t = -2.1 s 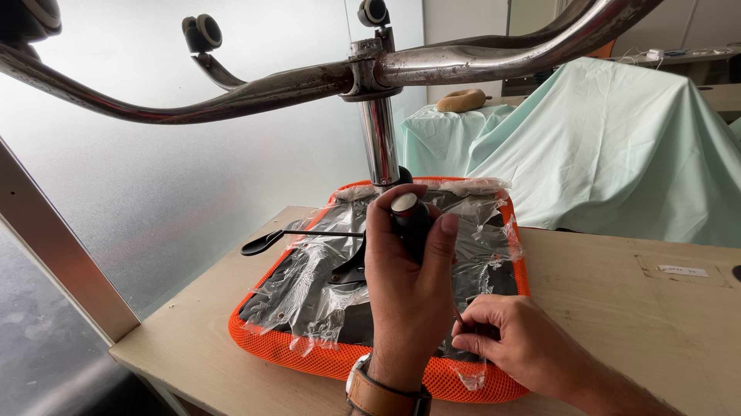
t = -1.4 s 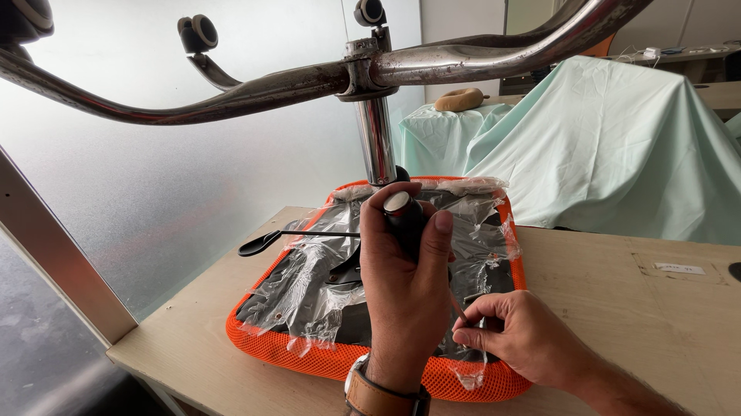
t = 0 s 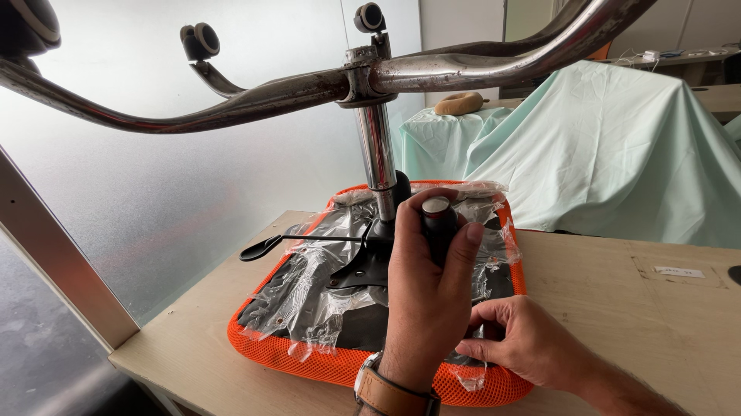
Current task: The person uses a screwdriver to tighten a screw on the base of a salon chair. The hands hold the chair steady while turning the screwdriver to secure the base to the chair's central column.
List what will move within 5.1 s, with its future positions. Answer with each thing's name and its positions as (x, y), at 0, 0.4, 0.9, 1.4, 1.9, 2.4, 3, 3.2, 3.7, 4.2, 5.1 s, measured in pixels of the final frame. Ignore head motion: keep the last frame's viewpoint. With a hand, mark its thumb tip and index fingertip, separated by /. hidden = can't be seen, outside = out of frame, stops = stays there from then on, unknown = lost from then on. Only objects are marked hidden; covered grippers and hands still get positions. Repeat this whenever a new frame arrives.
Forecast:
black and red screwdriver: (441, 235) (457, 222) (462, 216) (462, 228) (439, 229) (438, 224) (438, 228) (443, 229) (420, 226) (420, 227) (448, 223)
left hand: (477, 225)/(455, 199) (475, 220)/(460, 201) (480, 217)/(465, 200) (477, 228)/(467, 207) (461, 223)/(441, 201) (466, 218)/(443, 195) (464, 220)/(447, 190) (465, 225)/(455, 195) (445, 219)/(428, 183) (445, 220)/(429, 187) (482, 211)/(453, 192)

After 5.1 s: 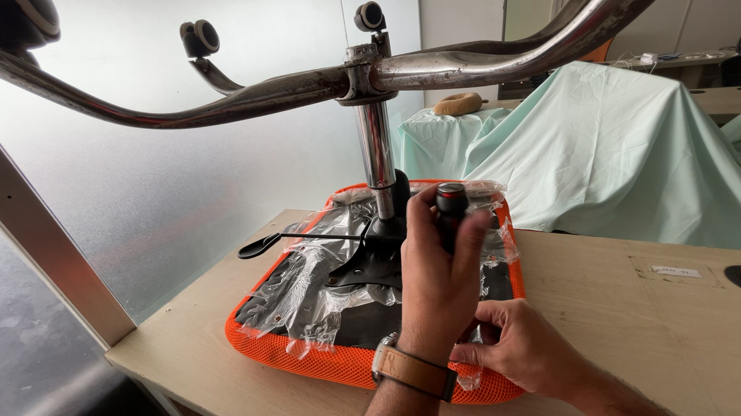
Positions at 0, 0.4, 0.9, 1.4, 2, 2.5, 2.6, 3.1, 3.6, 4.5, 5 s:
black and red screwdriver: (449, 222) (447, 225) (428, 220) (420, 216) (409, 216) (410, 217) (409, 217) (446, 227) (437, 223) (442, 221) (426, 220)
left hand: (484, 209)/(455, 191) (477, 224)/(437, 203) (439, 217)/(444, 198) (432, 213)/(436, 193) (421, 213)/(424, 193) (423, 216)/(423, 196) (423, 215)/(426, 195) (478, 223)/(449, 195) (457, 211)/(454, 188) (466, 213)/(449, 191) (442, 218)/(435, 189)
right hand: (458, 355)/(463, 343) (458, 353)/(452, 333) (449, 347)/(450, 339) (447, 348)/(450, 337) (457, 338)/(454, 330) (464, 343)/(454, 329) (461, 344)/(454, 328) (459, 344)/(462, 331) (457, 349)/(455, 334) (454, 352)/(453, 337) (450, 346)/(453, 333)

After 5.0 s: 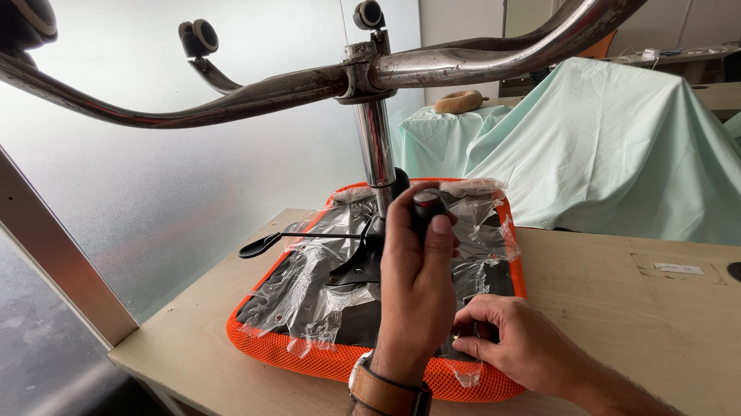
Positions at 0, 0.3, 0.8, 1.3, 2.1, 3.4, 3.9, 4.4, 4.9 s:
black and red screwdriver: (425, 220) (405, 218) (379, 230) (372, 234) (373, 226) (391, 185) stops
small brass screw: (455, 337) (453, 312) (452, 316) (443, 265) (424, 280) stops
left hand: (441, 218)/(434, 189) (423, 211)/(415, 185) (394, 225)/(387, 206) (389, 228)/(382, 215) (389, 222)/(381, 204) (406, 181)/(396, 165) stops
right hand: (450, 346)/(452, 332) (447, 320)/(449, 306) (450, 325)/(450, 310) (442, 273)/(441, 263) (423, 286)/(420, 277) (418, 290)/(423, 279) stops

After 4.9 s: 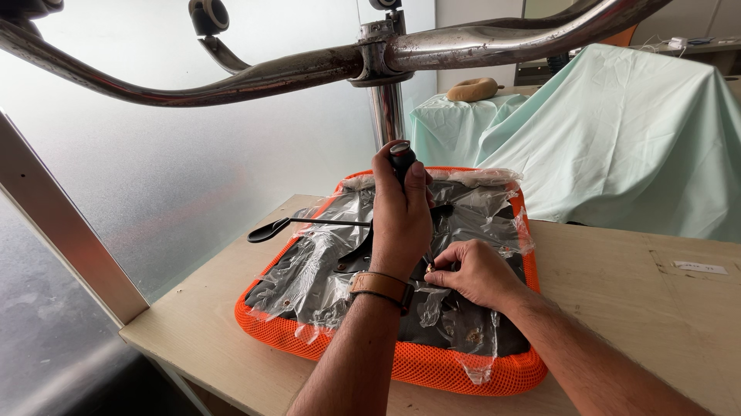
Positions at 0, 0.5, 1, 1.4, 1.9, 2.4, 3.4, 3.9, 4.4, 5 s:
left hand: (419, 165)/(408, 149) (425, 164)/(416, 148) (430, 164)/(419, 138) (420, 171)/(410, 149) (409, 178)/(396, 156) (416, 177)/(403, 156) (412, 178)/(401, 157) (413, 178)/(400, 158) (431, 169)/(416, 140) (436, 171)/(420, 141)
right hand: (427, 279)/(435, 273) (429, 283)/(436, 270) (433, 272)/(430, 271) (424, 285)/(425, 277) (441, 256)/(430, 244) (432, 266)/(432, 262) (431, 273)/(439, 271) (431, 281)/(439, 274) stops

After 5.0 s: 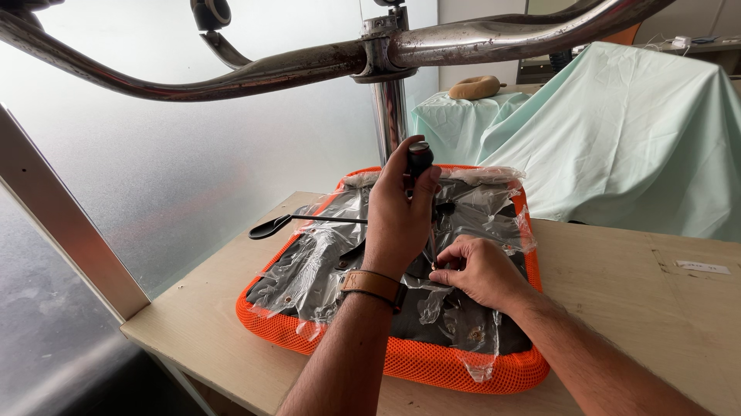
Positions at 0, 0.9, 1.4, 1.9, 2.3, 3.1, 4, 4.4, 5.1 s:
black and red screwdriver: (418, 166) (428, 161) (446, 172) (444, 167) (436, 169) (424, 172) (405, 157) (412, 164) (423, 156)
left hand: (438, 167)/(422, 137) (444, 152)/(423, 135) (464, 130)/(465, 109) (451, 142)/(454, 110) (461, 160)/(449, 138) (444, 161)/(428, 144) (422, 142)/(414, 139) (430, 151)/(419, 145) (443, 142)/(430, 136)
right hand: (431, 279)/(439, 267) (430, 277)/(437, 271) (431, 274)/(433, 267) (428, 280)/(432, 267) (428, 278)/(433, 272) (426, 282)/(421, 265) (432, 274)/(438, 265) stops

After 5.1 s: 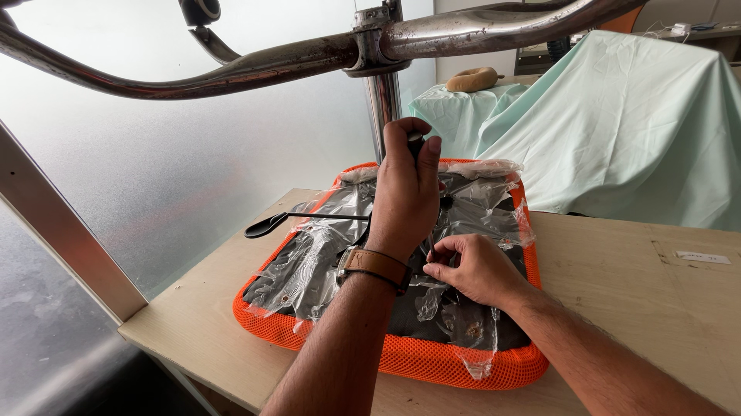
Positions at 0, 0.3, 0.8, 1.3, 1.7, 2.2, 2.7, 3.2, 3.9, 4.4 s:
black and red screwdriver: (416, 151) (413, 152) (411, 153) (426, 156) (446, 180) (427, 158) (444, 161) stops
left hand: (436, 137)/(423, 131) (431, 139)/(421, 135) (429, 141)/(418, 134) (443, 150)/(444, 129) (444, 150)/(453, 130) (439, 155)/(434, 109) (474, 163)/(452, 129) (467, 155)/(441, 147) (455, 153)/(455, 134) (458, 168)/(457, 112)

